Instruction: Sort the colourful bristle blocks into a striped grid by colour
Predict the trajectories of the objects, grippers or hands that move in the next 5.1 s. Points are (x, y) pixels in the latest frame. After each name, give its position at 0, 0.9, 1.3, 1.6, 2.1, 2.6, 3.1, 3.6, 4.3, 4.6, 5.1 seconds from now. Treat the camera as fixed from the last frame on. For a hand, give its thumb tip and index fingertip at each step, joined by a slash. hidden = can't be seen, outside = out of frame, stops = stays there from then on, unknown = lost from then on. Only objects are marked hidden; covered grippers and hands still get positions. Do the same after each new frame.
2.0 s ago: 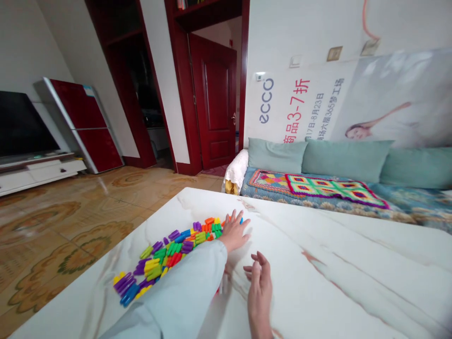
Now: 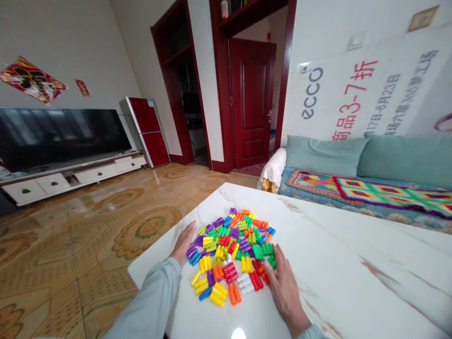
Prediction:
pile of colourful bristle blocks: (230, 250) (249, 265) (270, 288) (277, 286) (280, 285) (282, 285) (284, 285) (281, 284) (285, 280) (291, 286) (291, 286)
small yellow block: hidden hidden hidden hidden hidden hidden (272, 220) (268, 221) (310, 232) (310, 232) (308, 236)
green two-prong block: hidden hidden hidden hidden hidden hidden (266, 215) (263, 216) (302, 227) (305, 228) (300, 234)
left hand: (196, 225)/(196, 223) (239, 239)/(243, 236) (270, 254)/(274, 250) (268, 245)/(271, 243) unknown
right hand: (265, 262)/(272, 246) (266, 270)/(271, 252) (293, 285)/(297, 267) (335, 274)/(327, 267) (347, 271)/(332, 269) (345, 272)/(335, 265) (328, 268)/(327, 258) (329, 267)/(325, 260) (333, 267)/(325, 261) (336, 267)/(325, 262) (339, 267)/(325, 263)

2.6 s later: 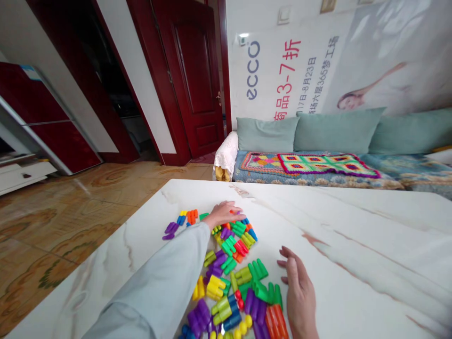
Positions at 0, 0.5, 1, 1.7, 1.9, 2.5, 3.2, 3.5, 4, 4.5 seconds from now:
pile of colourful bristle blocks: (234, 295) (237, 292) (237, 284) (237, 288) (242, 296) (242, 296) (242, 296) (237, 330) (236, 329) (235, 301)
small yellow block: hidden (217, 220) (217, 218) (258, 221) (258, 221) (259, 221) (271, 269) (264, 267) (266, 273) hidden
green two-prong block: hidden (210, 216) (210, 214) (249, 219) (252, 219) (252, 221) (239, 262) (242, 266) (242, 266) hidden
right hand: (291, 260)/(282, 250) (276, 260)/(276, 244) (277, 259)/(274, 246) (280, 259)/(274, 249) (283, 258)/(274, 251) (285, 257)/(273, 252) (276, 263)/(271, 264) (274, 263)/(269, 253) (293, 259)/(281, 252) (274, 261)/(277, 246)

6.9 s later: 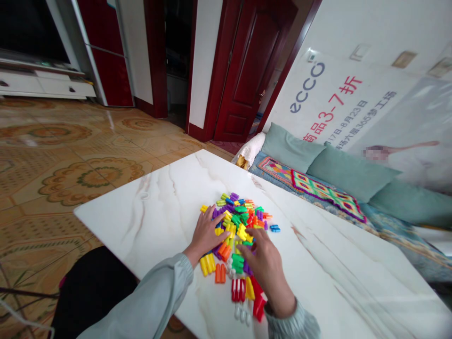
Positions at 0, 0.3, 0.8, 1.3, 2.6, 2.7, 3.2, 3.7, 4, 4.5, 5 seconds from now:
white bristle block: (230, 268) (233, 264) (237, 213) stops
left hand: (226, 232)/(226, 214) (226, 232)/(226, 214) (226, 231)/(226, 214) (225, 231)/(226, 215) (221, 223)/(221, 214) (222, 225)/(222, 214) (221, 227)/(221, 215) (220, 225)/(221, 216) (218, 223)/(220, 215) (225, 200)/(232, 195) (225, 204)/(234, 198)
right hand: (243, 245)/(244, 232) (237, 269)/(230, 258) (257, 276)/(268, 254) (236, 282)/(243, 260) (259, 256)/(272, 246) (251, 255)/(266, 243) (270, 215)/(269, 215) (278, 240)/(275, 234) (277, 244)/(270, 239) stops

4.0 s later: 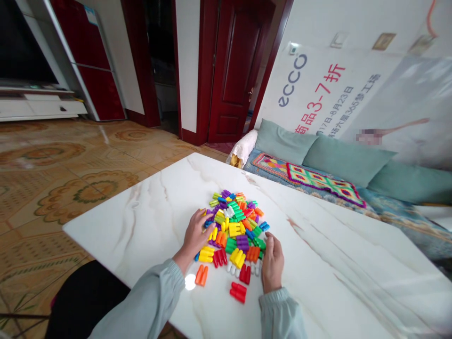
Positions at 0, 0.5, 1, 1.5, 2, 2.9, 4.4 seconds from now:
left hand: (211, 224)/(212, 216) (217, 201)/(224, 195) (217, 205)/(226, 198) (217, 205)/(224, 203) (216, 306)/(223, 255) (203, 223)/(203, 209) (210, 226)/(209, 214)
right hand: (270, 239)/(265, 235) (271, 238)/(264, 235) (269, 237)/(262, 235) (268, 237)/(261, 235) (266, 238)/(261, 233) (260, 226)/(268, 223) (282, 241)/(272, 236)

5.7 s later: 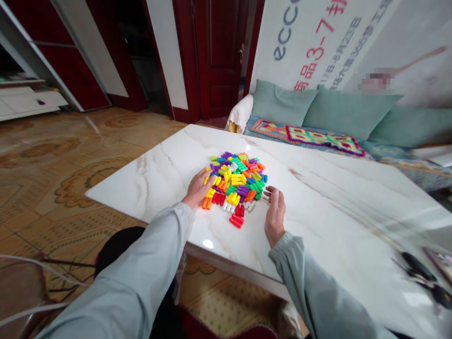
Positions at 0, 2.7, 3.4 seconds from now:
green three-prong block: hidden (276, 152) (275, 163)
white bristle block: (266, 196) (252, 208) (252, 208)
right hand: (278, 191)/(268, 188) (276, 156)/(280, 156) (277, 165)/(279, 164)

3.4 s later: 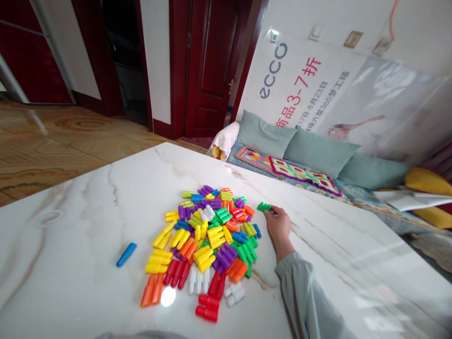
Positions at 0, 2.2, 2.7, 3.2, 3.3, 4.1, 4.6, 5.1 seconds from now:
right hand: (267, 210)/(267, 207) (279, 219)/(279, 215) (281, 215)/(279, 210) (276, 214)/(277, 207) (274, 214)/(278, 206) (260, 243)/(271, 230) stops

